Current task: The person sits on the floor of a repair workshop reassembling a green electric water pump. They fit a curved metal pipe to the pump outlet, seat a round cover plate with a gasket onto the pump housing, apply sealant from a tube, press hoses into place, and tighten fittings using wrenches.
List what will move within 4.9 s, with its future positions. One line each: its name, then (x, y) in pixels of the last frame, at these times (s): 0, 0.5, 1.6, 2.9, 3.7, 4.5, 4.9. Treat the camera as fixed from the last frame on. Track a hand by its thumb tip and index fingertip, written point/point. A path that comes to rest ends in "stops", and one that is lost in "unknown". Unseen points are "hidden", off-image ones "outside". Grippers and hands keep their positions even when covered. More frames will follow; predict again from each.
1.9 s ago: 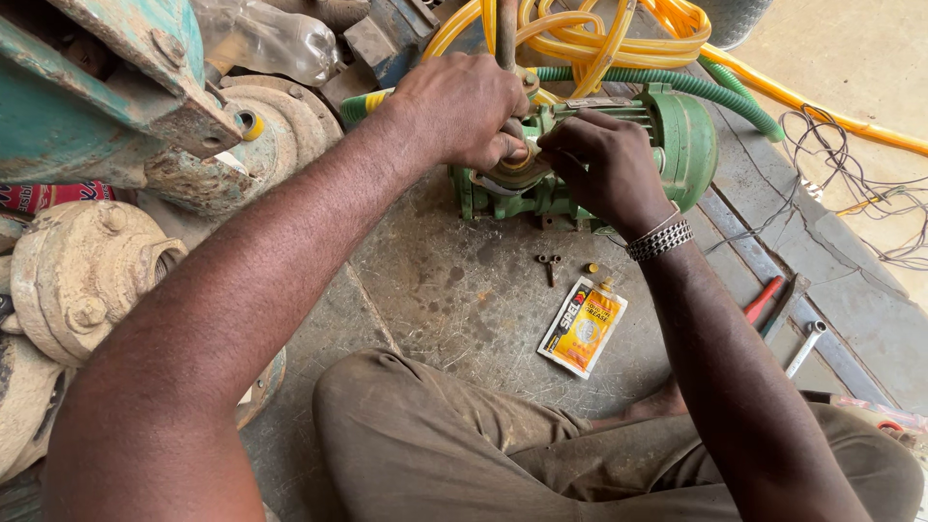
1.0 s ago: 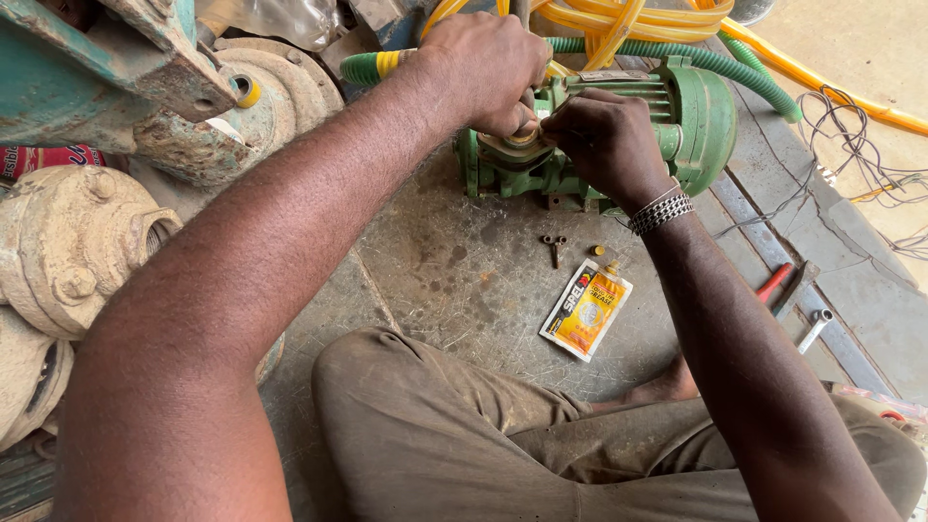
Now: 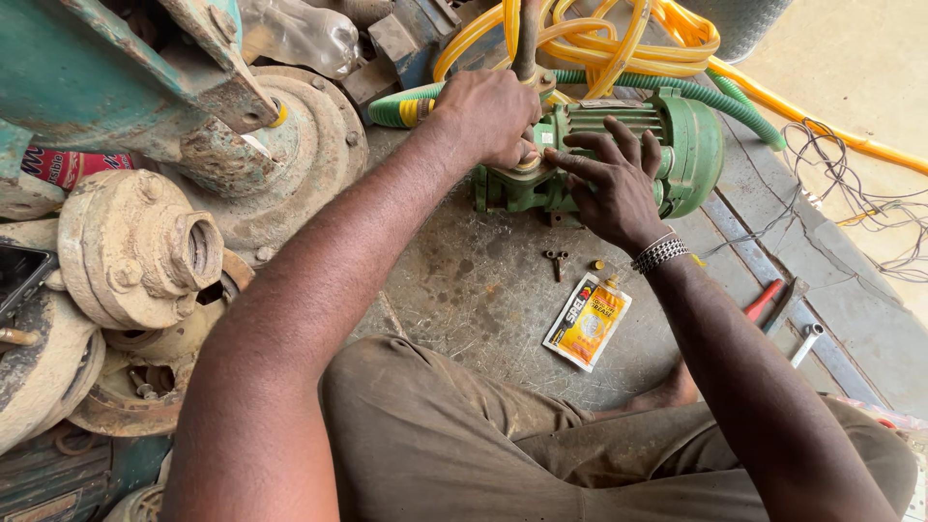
curved metal pipe with flange and green hose: (519, 154) (460, 109) (449, 121) (432, 127) (431, 129) (426, 130) (421, 130)
small hex nut: (563, 255) (563, 255) (540, 209) hidden hidden hidden hidden
left hand: (527, 158)/(515, 127) (525, 150)/(518, 133) (527, 143)/(521, 137) (517, 168)/(498, 143) (520, 174)/(503, 148) (517, 171)/(502, 143) (522, 183)/(500, 149)
right hand: (569, 184)/(547, 155) (579, 200)/(550, 161) (542, 204)/(538, 197) (530, 179)/(519, 195) (521, 192)/(513, 188) (524, 189)/(513, 200) (521, 193)/(512, 183)

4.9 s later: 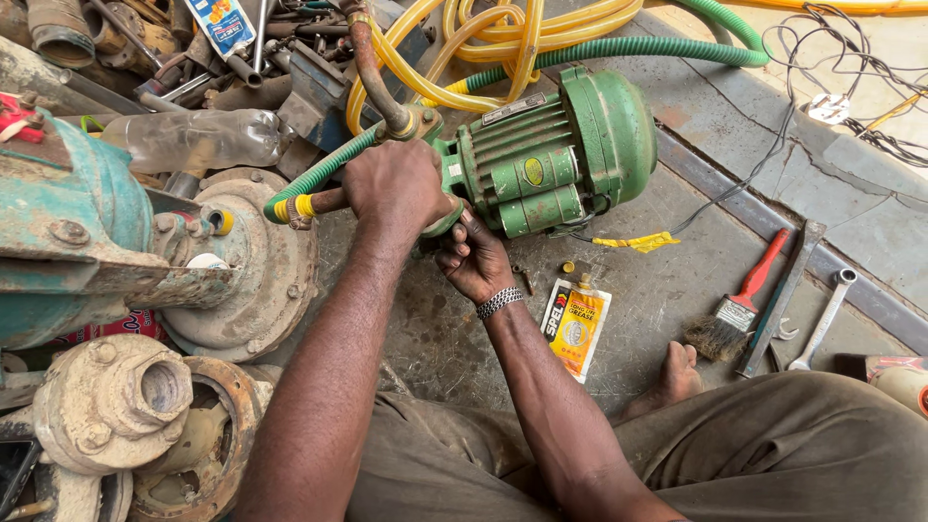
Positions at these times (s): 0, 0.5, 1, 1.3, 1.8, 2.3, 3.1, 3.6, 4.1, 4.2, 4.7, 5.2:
right hand: (467, 213)/(457, 204) (471, 218)/(457, 212) (461, 229)/(456, 214) (473, 227)/(464, 217) (475, 222)/(467, 215) (476, 209)/(468, 222) (469, 211)/(462, 210) (468, 211)/(460, 207) (471, 209)/(460, 212) (472, 212)/(460, 213) (474, 207)/(462, 219) (477, 200)/(462, 208)

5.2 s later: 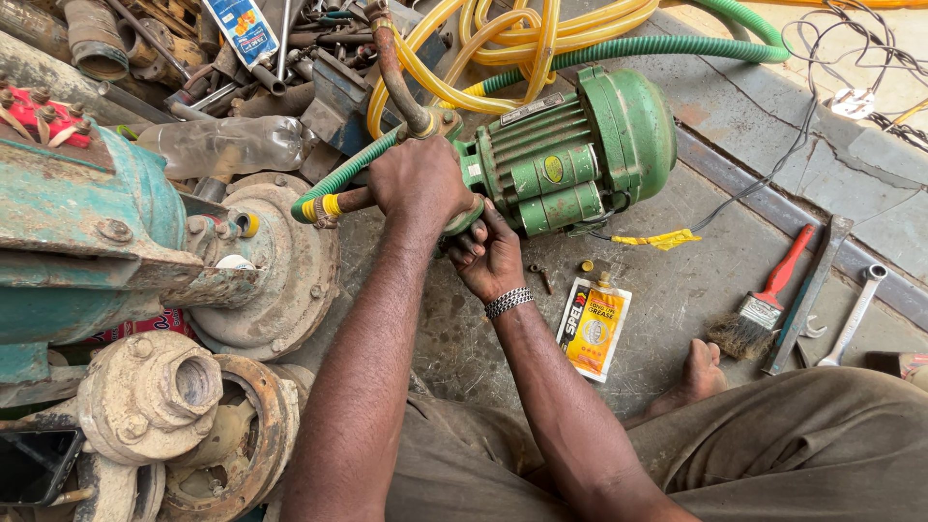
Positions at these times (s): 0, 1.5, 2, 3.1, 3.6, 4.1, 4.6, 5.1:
yellow grease pouch: (593, 326) (593, 326) (593, 326) (593, 326) (593, 326) (610, 309) (617, 305) (601, 316)
curved metal pipe with flange and green hose: (357, 199) (358, 198) (362, 198) (372, 184) (378, 182) (401, 175) stops
dark steel bolt: (545, 281) (545, 281) (545, 281) hidden hidden (622, 251) (601, 259) (619, 235)
left hand: (472, 206)/(438, 175) (470, 204)/(439, 180) (466, 197)/(440, 181) (469, 171)/(449, 158) (496, 163)/(491, 168) (612, 328)/(578, 281) (623, 328)/(581, 272) (607, 308)/(574, 279)
right hand: (493, 199)/(479, 207) (500, 196)/(484, 224) (507, 192)/(487, 227) (492, 269)/(489, 270) (547, 272)/(529, 242) (620, 233)/(612, 227) (602, 255)/(627, 265) (626, 227)/(631, 224)

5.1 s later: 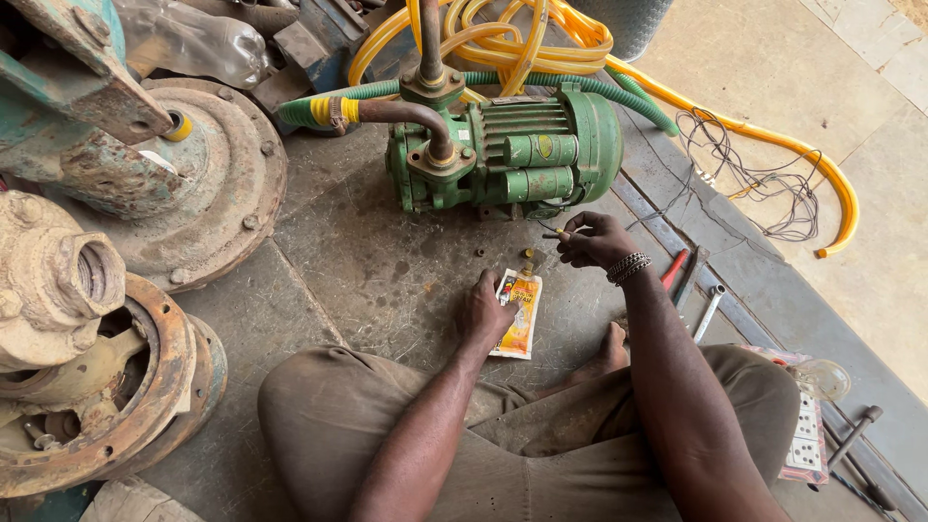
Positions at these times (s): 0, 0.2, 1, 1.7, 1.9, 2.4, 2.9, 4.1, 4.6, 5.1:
yellow grease pouch: (516, 312) (481, 301) (451, 267) (450, 264) (449, 264) (454, 265) (455, 265) (332, 220) stops
dark steel bolt: (554, 235) (540, 247) (467, 235) (486, 229) (491, 236) (483, 230) (476, 232) hidden hidden hidden
left hand: (524, 303)/(499, 275) (482, 292)/(465, 279) (434, 274)/(433, 259) (433, 275)/(436, 257) (429, 274)/(434, 256) (435, 272)/(443, 257) (435, 271)/(445, 258) (451, 183)/(428, 142) (465, 181)/(451, 149) (462, 177)/(447, 146)
right hand: (558, 231)/(560, 231) (534, 247)/(536, 242) (475, 262)/(476, 249) (498, 233)/(497, 232) (505, 228)/(492, 238) (472, 264)/(479, 252) (469, 268)/(478, 254) (473, 188)/(453, 176) (492, 159)/(468, 152) (466, 153)/(460, 145)

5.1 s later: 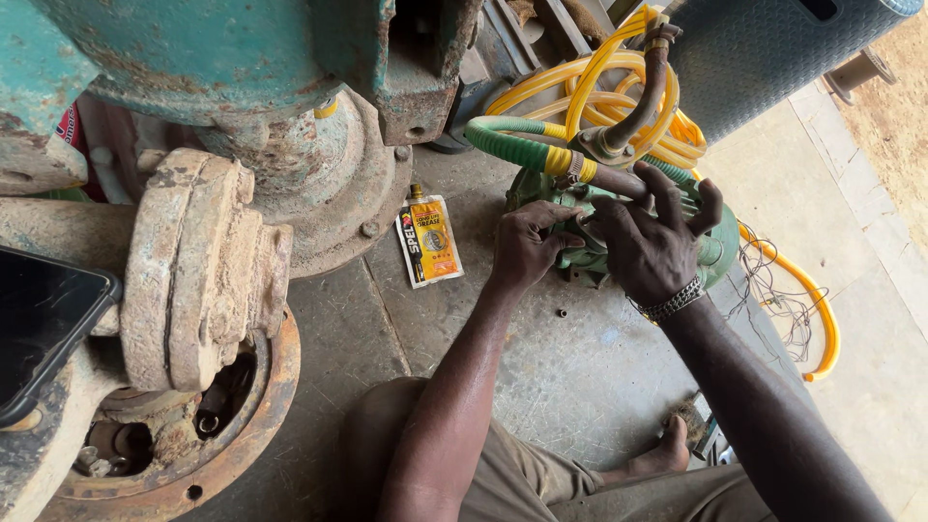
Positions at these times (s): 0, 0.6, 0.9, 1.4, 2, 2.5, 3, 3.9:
small hex nut: (561, 312) (561, 312) (561, 312) (561, 312) (556, 282) (552, 257) hidden hidden
left hand: (583, 240)/(580, 207) (583, 240)/(577, 208) (581, 237)/(576, 211) (578, 237)/(573, 210) (534, 296)/(529, 283) (553, 264)/(551, 247) (562, 232)/(553, 208) (567, 234)/(562, 217)
right hand: (602, 220)/(599, 211) (595, 217)/(595, 213) (601, 221)/(592, 210) (592, 246)/(577, 219) (542, 311)/(540, 300) (599, 263)/(602, 251) (585, 242)/(583, 211) (586, 244)/(586, 220)

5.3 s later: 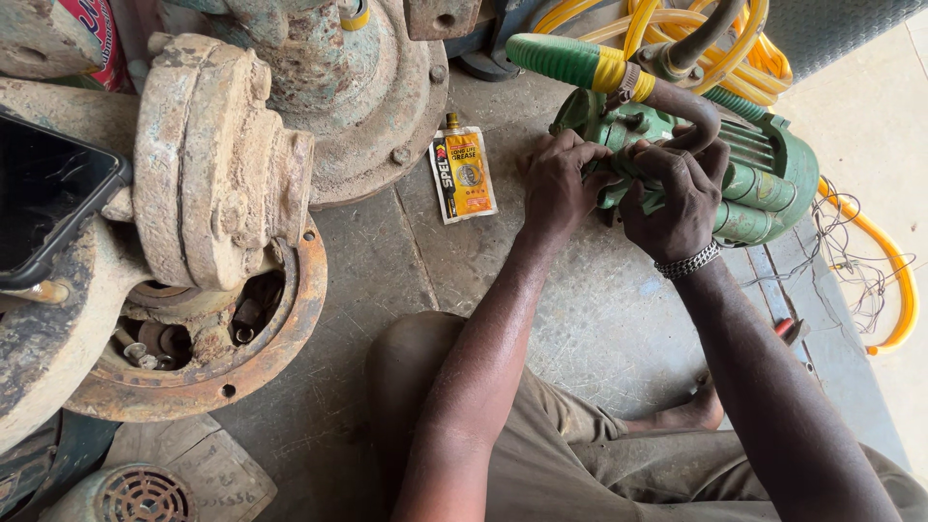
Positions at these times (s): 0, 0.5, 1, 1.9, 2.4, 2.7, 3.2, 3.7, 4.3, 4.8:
left hand: (613, 174)/(606, 155) (615, 174)/(613, 154) (618, 174)/(615, 148) (622, 172)/(635, 141) (615, 195)/(609, 164) (616, 191)/(606, 169) (620, 192)/(606, 166) (612, 175)/(605, 134) (607, 167)/(610, 152) (615, 176)/(609, 154)
right hand: (641, 183)/(641, 158) (640, 183)/(642, 159) (642, 183)/(642, 159) (642, 182)/(642, 158) (638, 183)/(641, 160) (639, 182)/(639, 160) (637, 177)/(638, 155) (634, 181)/(636, 155) (622, 182)/(628, 153) (796, 243)/(791, 232)

